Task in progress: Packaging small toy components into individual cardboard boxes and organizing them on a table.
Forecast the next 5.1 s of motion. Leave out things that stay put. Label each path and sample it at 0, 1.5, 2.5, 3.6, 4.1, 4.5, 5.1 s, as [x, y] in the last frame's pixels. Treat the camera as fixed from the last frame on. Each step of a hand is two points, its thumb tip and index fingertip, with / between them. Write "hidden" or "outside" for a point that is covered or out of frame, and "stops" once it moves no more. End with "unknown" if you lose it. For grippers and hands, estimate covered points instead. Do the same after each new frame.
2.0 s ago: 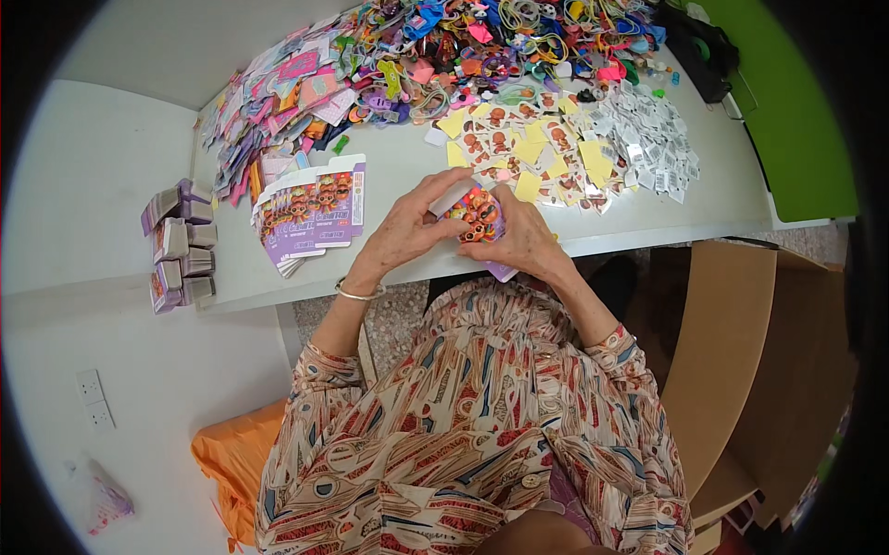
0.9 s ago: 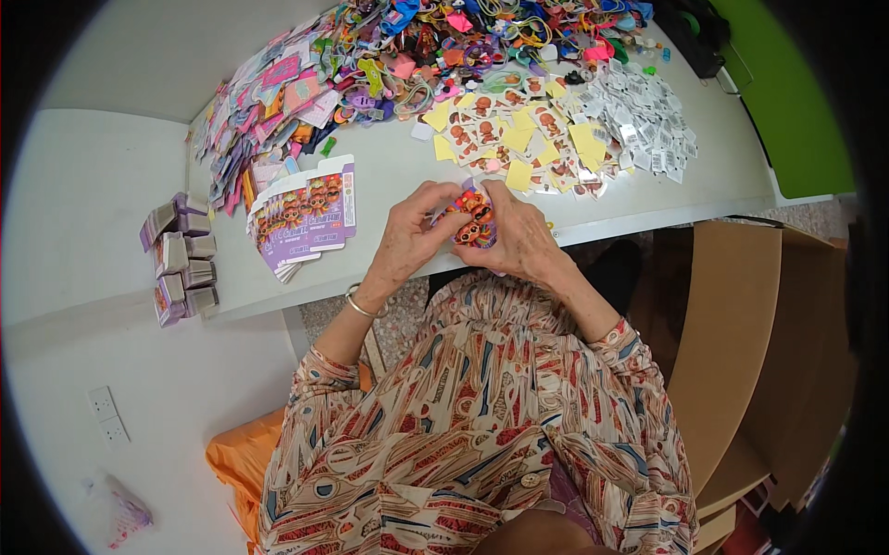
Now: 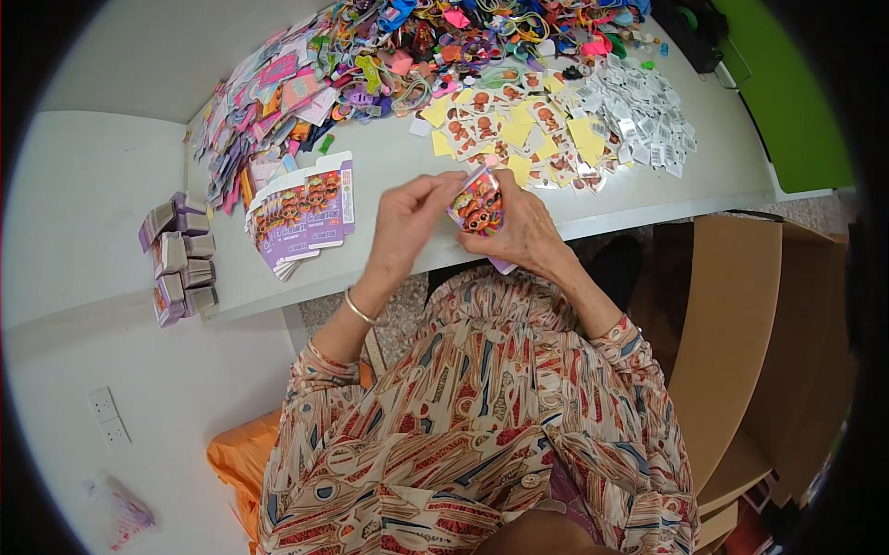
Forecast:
purple printed cardboard box: [481, 212] [482, 212] [516, 185] [506, 173] [503, 173] [506, 184] [507, 199]
light teal picture card: hidden hidden hidden [348, 116] [398, 131] [446, 151] [459, 171]
left hand: [456, 196]/[457, 172] [449, 189]/[457, 175] [349, 111]/[341, 107] [333, 134]/[332, 137] [354, 128]/[362, 125] [405, 143]/[403, 140] [431, 174]/[429, 170]
right hand: [468, 236]/[494, 182] [476, 234]/[497, 156] [510, 213]/[537, 162] [511, 205]/[535, 148] [514, 210]/[532, 148] [512, 217]/[533, 153] [507, 230]/[535, 167]

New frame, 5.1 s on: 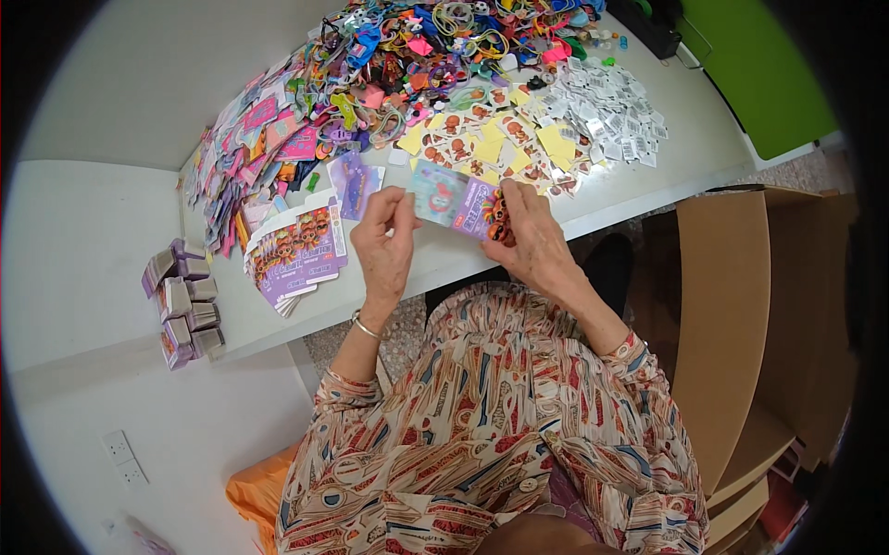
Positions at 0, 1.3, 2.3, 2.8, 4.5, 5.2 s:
purple printed cardboard box: [488, 214] [535, 189] [646, 232] [645, 227] [606, 213] [563, 185]
left hand: [411, 200]/[409, 196] [458, 119]/[463, 111] [603, 149]/[602, 131] [614, 135]/[610, 127] [591, 195]/[600, 188] [444, 76]/[437, 65]
right hand: [491, 243]/[510, 179] [537, 226]/[564, 172] [629, 256]/[670, 230] [628, 251]/[668, 225] [595, 238]/[631, 197] [556, 219]/[586, 170]

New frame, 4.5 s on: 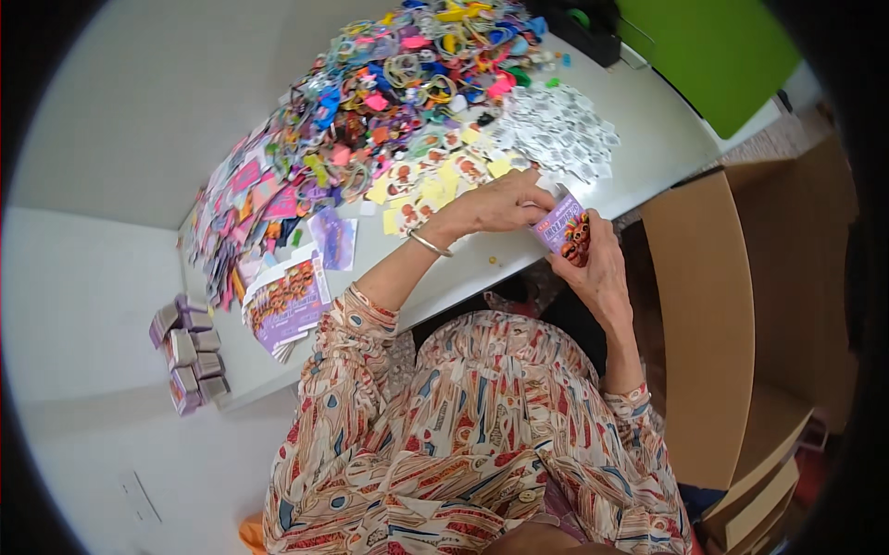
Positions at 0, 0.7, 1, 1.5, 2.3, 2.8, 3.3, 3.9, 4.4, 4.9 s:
purple printed cardboard box: [567, 230] [521, 212] [517, 211] [519, 213] [508, 209] [525, 206] [533, 203] [522, 209] [520, 212] [511, 211]
purple loop toy: hidden [411, 122] [411, 122] [412, 127] [482, 180] [492, 177] [501, 173] [487, 179] [487, 183] [474, 186]
left hand: [548, 217]/[557, 208] [407, 125]/[399, 115] [396, 123]/[390, 119] [406, 124]/[404, 110] [487, 179]/[483, 160] [413, 136]/[413, 133] [421, 157]/[421, 146] [385, 150]/[385, 143] [401, 150]/[399, 145] [386, 140]/[383, 137]
right hand: [559, 257]/[589, 210] [518, 246]/[542, 193] [515, 244]/[543, 191] [517, 245]/[543, 194] [507, 243]/[534, 191] [517, 234]/[543, 188] [517, 232]/[547, 186] [509, 236]/[537, 187] [509, 240]/[539, 189] [504, 241]/[531, 189]

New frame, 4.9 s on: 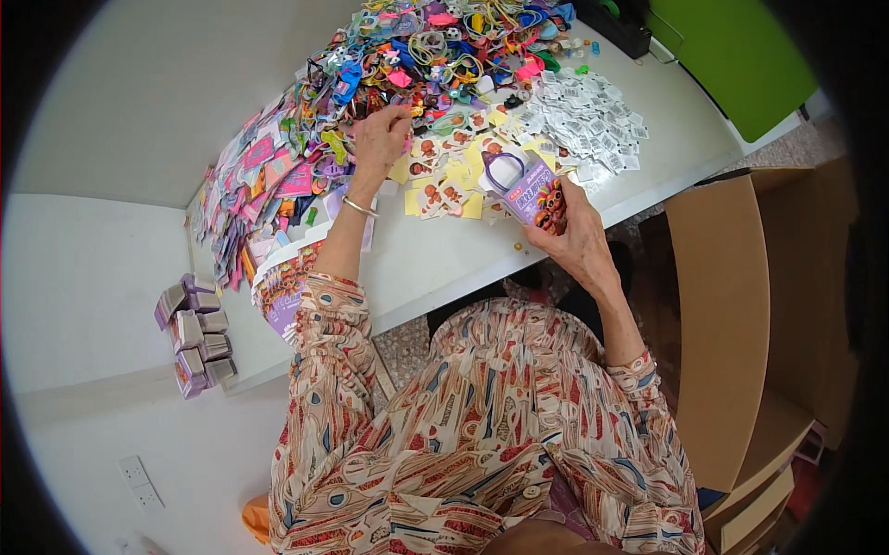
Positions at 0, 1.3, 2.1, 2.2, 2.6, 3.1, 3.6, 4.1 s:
small pink toy piece: hidden hidden [487, 165] [508, 183] hidden hidden hidden hidden
left hand: [410, 119]/[406, 116] [432, 118]/[431, 112] [500, 173]/[500, 166] [506, 170]/[501, 160] [514, 190]/[516, 166] [520, 200]/[516, 169] [515, 207]/[519, 193] [519, 211]/[513, 181]
right hand: [531, 229]/[560, 178] [532, 233]/[565, 179] [532, 235]/[563, 184] [530, 235]/[564, 184] [528, 235]/[560, 183] [523, 221]/[569, 168] [513, 239]/[553, 168] [519, 232]/[547, 170]

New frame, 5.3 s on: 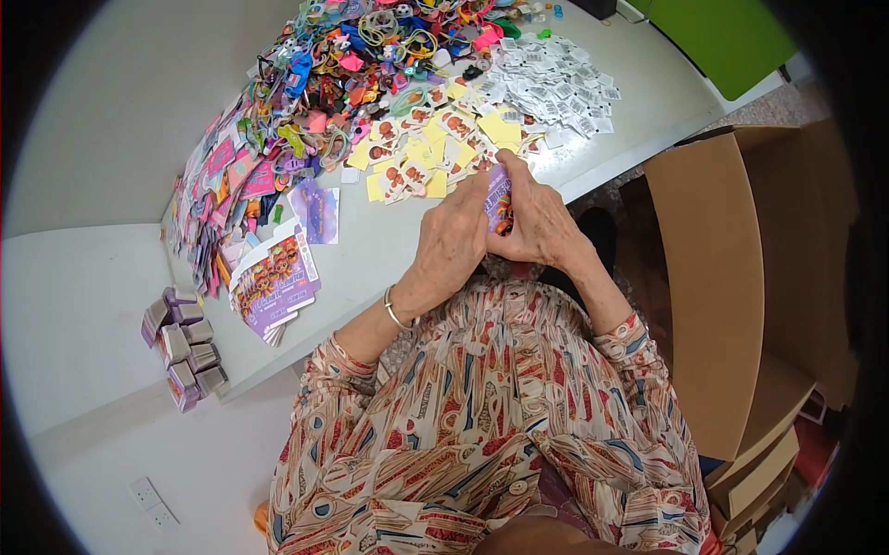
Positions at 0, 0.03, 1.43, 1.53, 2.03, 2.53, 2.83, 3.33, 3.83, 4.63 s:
purple printed cardboard box: [497, 201] [497, 202] [476, 167] [490, 159] [545, 80] [641, 75] [618, 80] stops
purple printed cardboard box: [290, 261] [290, 261] [290, 261] [290, 261] [290, 261] [290, 261] [290, 261] [294, 257] [285, 264] [323, 264]
left hand: [479, 210]/[482, 172] [480, 210]/[483, 172] [447, 162]/[456, 153] [453, 163]/[463, 155] [465, 133]/[450, 108] [300, 243]/[281, 235] [321, 269]/[281, 264] [313, 261]/[282, 258] [302, 257]/[279, 264] [323, 257]/[317, 229]
right hand: [486, 228]/[504, 150] [486, 228]/[503, 150] [459, 207]/[519, 124] [462, 202]/[527, 117] [555, 111]/[575, 70] [629, 74]/[676, 81] [538, 103]/[577, 60] [389, 258]/[383, 211] [315, 281]/[321, 255] [338, 272]/[343, 226]

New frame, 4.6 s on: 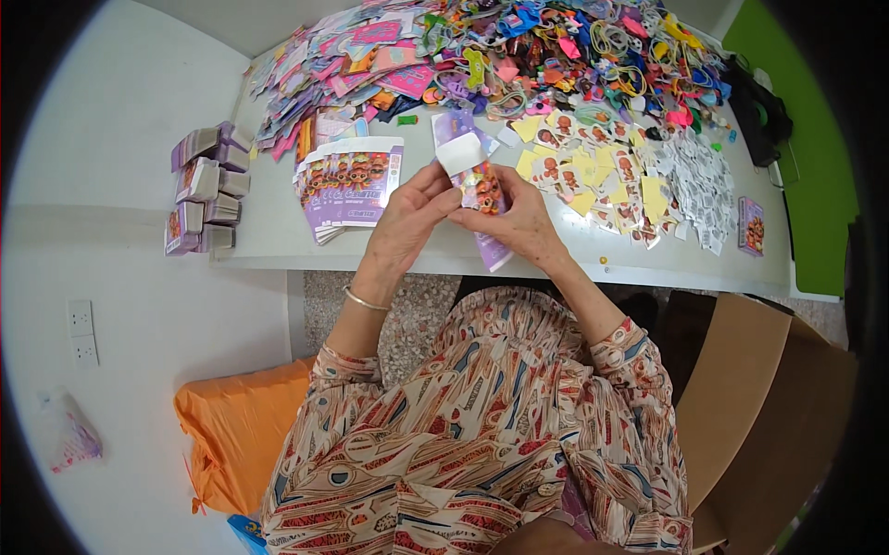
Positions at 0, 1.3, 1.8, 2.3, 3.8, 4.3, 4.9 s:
purple printed cardboard box: [481, 203] [544, 240] [557, 259] [559, 254] [572, 227] [575, 220] [578, 218]
purple picture card: [450, 129] [450, 129] [450, 129] [450, 129] [450, 129] [463, 152] [534, 183]
left hand: [458, 192]/[461, 162] [496, 225]/[507, 201] [514, 255]/[533, 210] [519, 209]/[526, 202] [526, 209]/[524, 191] [461, 168]/[451, 137] [519, 159]/[529, 147]
right hand: [459, 215]/[478, 175] [521, 261]/[517, 222] [532, 284]/[520, 240] [532, 276]/[524, 230] [533, 248]/[570, 195] [558, 249]/[596, 200] [571, 255]/[598, 198]

